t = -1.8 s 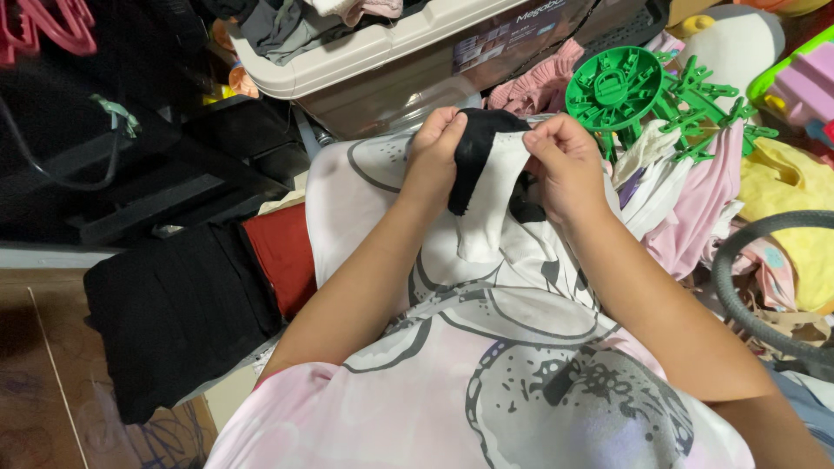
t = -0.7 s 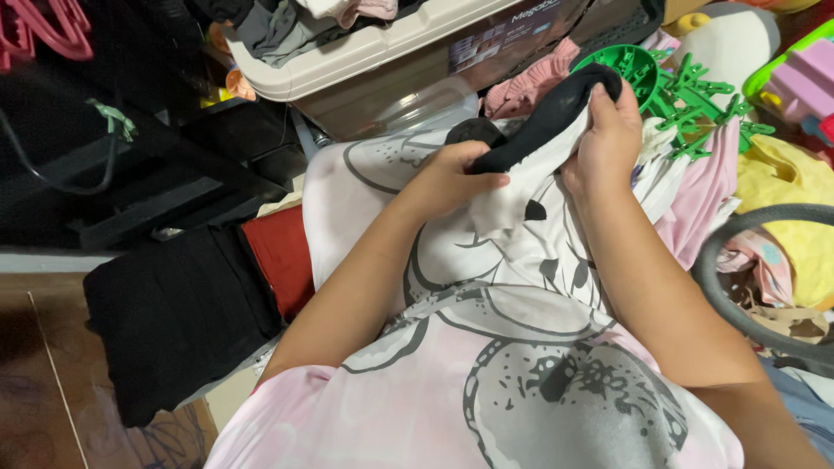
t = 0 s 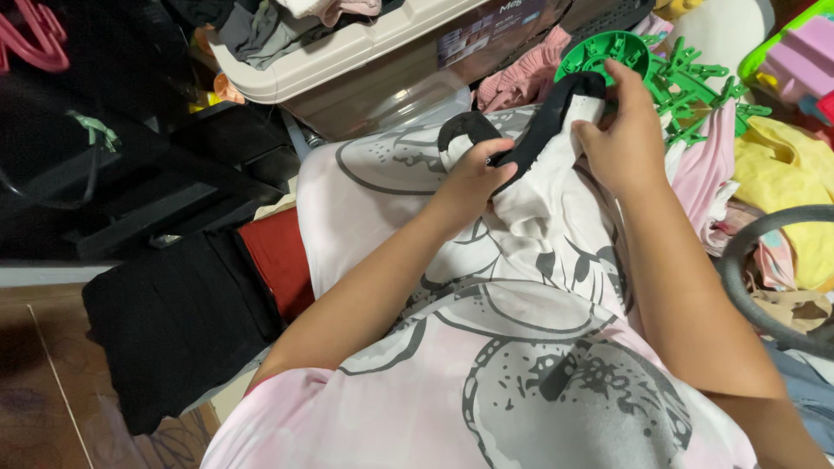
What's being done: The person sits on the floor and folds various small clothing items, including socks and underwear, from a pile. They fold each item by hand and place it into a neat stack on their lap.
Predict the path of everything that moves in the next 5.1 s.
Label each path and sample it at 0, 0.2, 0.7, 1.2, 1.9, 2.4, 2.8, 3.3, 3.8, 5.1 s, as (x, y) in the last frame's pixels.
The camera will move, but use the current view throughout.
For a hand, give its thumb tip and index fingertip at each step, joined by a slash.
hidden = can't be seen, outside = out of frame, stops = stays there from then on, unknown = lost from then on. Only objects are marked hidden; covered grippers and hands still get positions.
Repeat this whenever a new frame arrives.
black and white sock: (543, 150) (530, 167) (536, 157) (535, 161) (560, 158) (473, 142) (469, 168) (437, 155) (548, 177) (530, 166)
black and white sock: (467, 138) (467, 138) (467, 138) (475, 165) (480, 170) (471, 172) (463, 174) (430, 161) (545, 195) (532, 189)
left hand: (516, 171)/(514, 146) (525, 197)/(515, 150) (514, 221)/(493, 210) (462, 157)/(451, 120) (451, 147)/(443, 141) (438, 128)/(455, 131) (444, 128)/(453, 120) (400, 112)/(407, 103) (487, 179)/(484, 156) (447, 161)/(443, 166)
right hand: (580, 125)/(610, 67) (549, 147)/(553, 110) (542, 175)/(567, 123) (549, 185)/(562, 127) (565, 173)/(598, 105) (464, 230)/(441, 181) (503, 171)/(510, 141) (467, 209)/(462, 200) (609, 176)/(606, 177) (603, 169)/(610, 152)

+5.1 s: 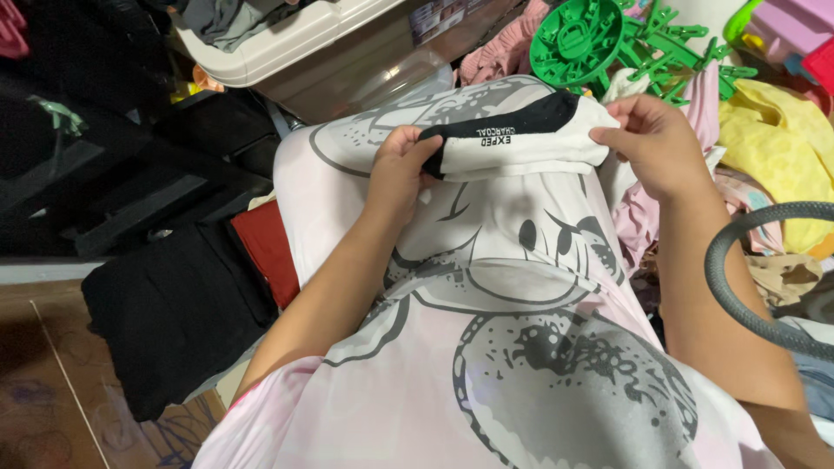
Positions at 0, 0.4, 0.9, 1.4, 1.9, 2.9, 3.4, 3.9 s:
black and white sock: (521, 137) (516, 131) (530, 121) (538, 115) (506, 135) (525, 150) (529, 131) (521, 130)
black and white sock: (521, 159) (517, 154) (540, 129) (544, 120) (514, 138) (532, 150) (536, 131) (529, 130)
left hand: (435, 137)/(431, 142) (433, 140)/(426, 142) (455, 163)/(448, 141) (482, 208)/(483, 192) (510, 218)/(514, 202) (495, 128)/(511, 90) (523, 202)/(520, 179) (509, 178)/(507, 170)
right hand: (597, 135)/(604, 116) (595, 124)/(619, 97) (461, 187)/(468, 156) (523, 200)/(508, 181) (555, 220)/(539, 199) (551, 238)/(529, 214) (532, 196)/(550, 183) (539, 209)/(538, 184)

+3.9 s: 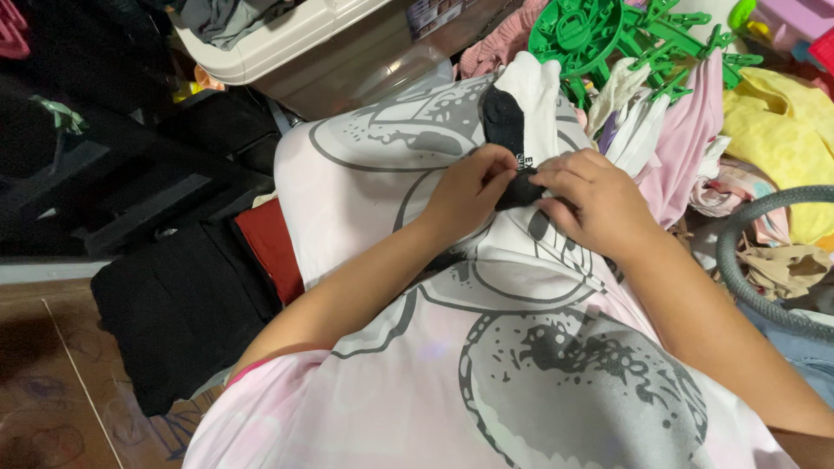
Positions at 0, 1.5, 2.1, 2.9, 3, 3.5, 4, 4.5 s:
black and white sock: (523, 128) (532, 160) (532, 162) (536, 154) (536, 155) (530, 165) stops
black and white sock: (530, 128) (532, 160) (532, 162) (536, 154) (536, 155) (530, 165) stops
left hand: (510, 176)/(508, 168) (521, 208)/(520, 171) (523, 177)/(518, 161) (522, 153)/(542, 104) (520, 153)/(540, 112) (506, 161)/(535, 128) (504, 165)/(527, 133) (504, 169)/(521, 130)
right hand: (541, 207)/(539, 182) (552, 198)/(543, 175) (549, 187)/(550, 166) (540, 181)/(547, 155) (543, 182)/(550, 155) (541, 189)/(544, 163) (534, 190)/(542, 172) (536, 193)/(546, 170)

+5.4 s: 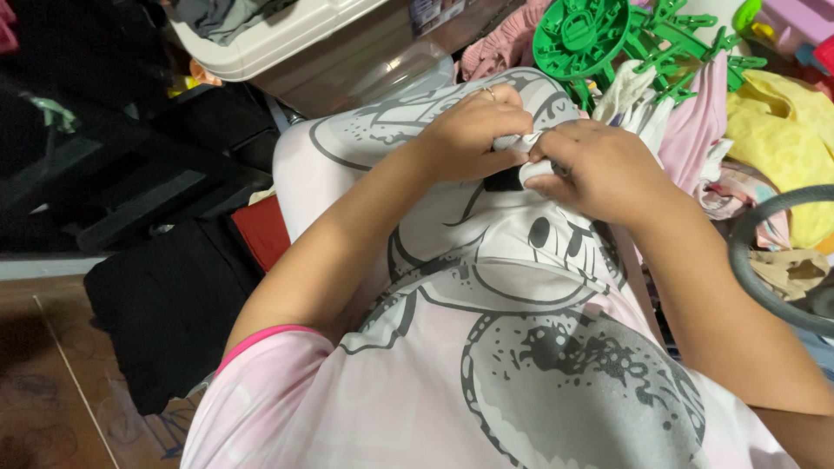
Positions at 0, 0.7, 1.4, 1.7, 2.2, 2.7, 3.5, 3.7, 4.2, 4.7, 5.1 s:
black and white sock: (519, 164) (544, 159) (530, 150) (540, 164) (540, 142) (530, 134) (494, 102) (490, 64) outside outside outside
black and white sock: (519, 164) (544, 159) (530, 150) (540, 164) (540, 142) (530, 134) (494, 102) (490, 64) outside outside outside
small cream sock: (624, 90) (624, 90) (624, 90) (624, 90) (624, 90) (624, 90) (624, 90) (624, 90) (624, 90) (613, 104) (606, 114)
left hand: (520, 165)/(526, 139) (528, 196)/(530, 151) (513, 151)/(506, 140) (538, 159)/(513, 139) (533, 157)/(519, 145) (521, 152)/(500, 122) (500, 108)/(487, 71) (494, 70)/(477, 14) (413, 2)/outside (460, 63)/(461, 38) (552, 121)/(557, 109)
right hand: (536, 188)/(540, 160) (574, 173)/(579, 147) (549, 170)/(548, 155) (535, 195)/(547, 145) (560, 163)/(563, 151) (535, 176)/(545, 159) (511, 130)/(521, 74) (509, 68)/(503, 52) outside (596, 18)/(602, 8) (605, 134)/(609, 127)

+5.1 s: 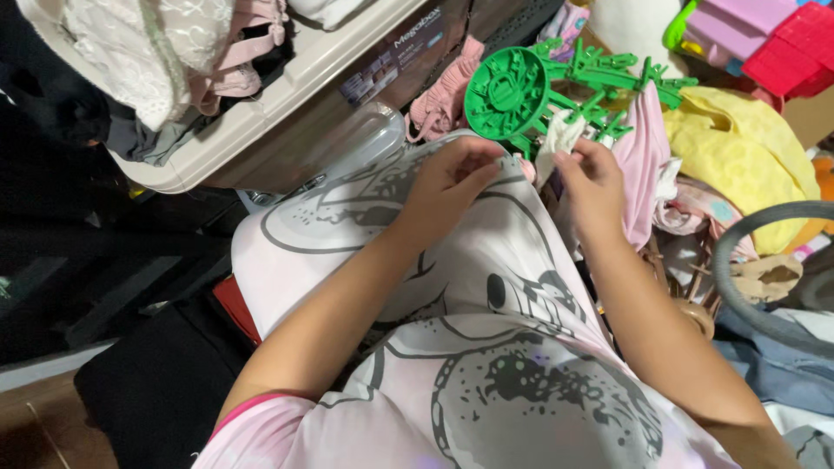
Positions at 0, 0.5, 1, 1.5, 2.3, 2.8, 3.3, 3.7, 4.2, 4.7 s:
green clip hanger: (541, 89) (541, 89) (544, 93) (540, 92) (543, 91) (537, 115) (537, 115) (537, 115) (533, 121) (531, 122)
small cream sock: (558, 141) (554, 145) (567, 160) (564, 162) (587, 215) (600, 215) (648, 276) stops
small white garment: (588, 166) (588, 166) (588, 166) (588, 166) (588, 166) (588, 166) (588, 166) (599, 191) (594, 191) (594, 200)
left hand: (495, 173)/(498, 159) (544, 176)/(536, 140) (541, 199)/(540, 187) (534, 198)/(536, 189) (536, 211)/(539, 201) (554, 205)/(571, 172) (551, 176)/(568, 160) (576, 179)/(574, 153) (572, 198)/(583, 181) (577, 210)/(581, 208)
right hand: (564, 157)/(567, 148) (563, 155)/(559, 159) (590, 102)/(573, 120) (590, 97)/(572, 109) (589, 97)/(571, 135) (585, 206)/(578, 194) (617, 211)/(620, 195) (571, 199)/(574, 185) (615, 148)/(604, 173) (602, 137)/(594, 160)

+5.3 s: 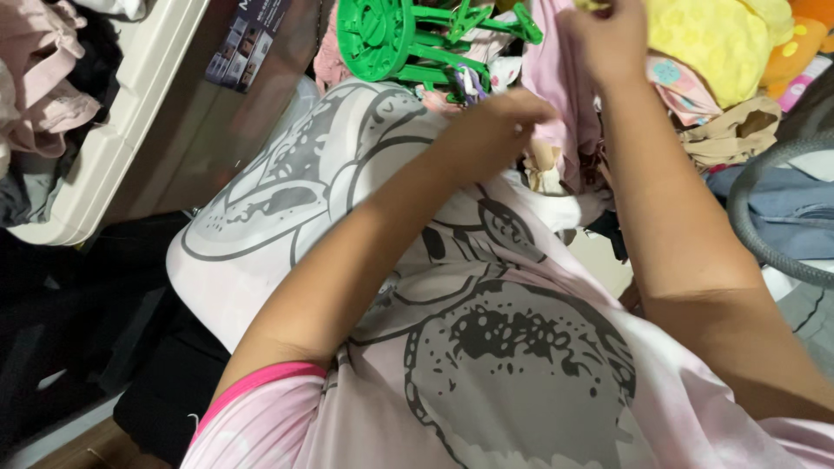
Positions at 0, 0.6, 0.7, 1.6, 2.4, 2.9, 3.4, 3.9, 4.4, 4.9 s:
green clip hanger: (420, 33) (420, 33) (420, 33) (447, 31) (426, 25) (415, 36) (416, 34) (413, 32) (419, 22) (419, 22)
light pink underwear: (558, 78) (530, 73) (524, 71) (588, 123) (581, 193) stops
white underwear with pink hearts: (575, 66) (575, 66) (575, 66) (575, 66) (571, 86) (572, 125) (584, 127) (617, 141) (635, 104) (546, 69)
left hand: (534, 129)/(551, 116) (515, 63)/(523, 68) (514, 65)/(522, 70) (544, 158)/(544, 150) (520, 87)/(535, 80) (541, 92)/(554, 83) (554, 90)/(560, 89) (544, 76)/(560, 47) (573, 155)/(584, 122) (488, 42)/(512, 36)
right hand: (569, 14)/(582, 5) (503, 91)/(502, 90) (498, 103)/(500, 107) outside/(590, 7) (544, 95)/(553, 93) (568, 129)/(549, 117) (566, 128)/(556, 123) (607, 144)/(606, 133) (671, 69)/(637, 27) (631, 75)/(642, 45)

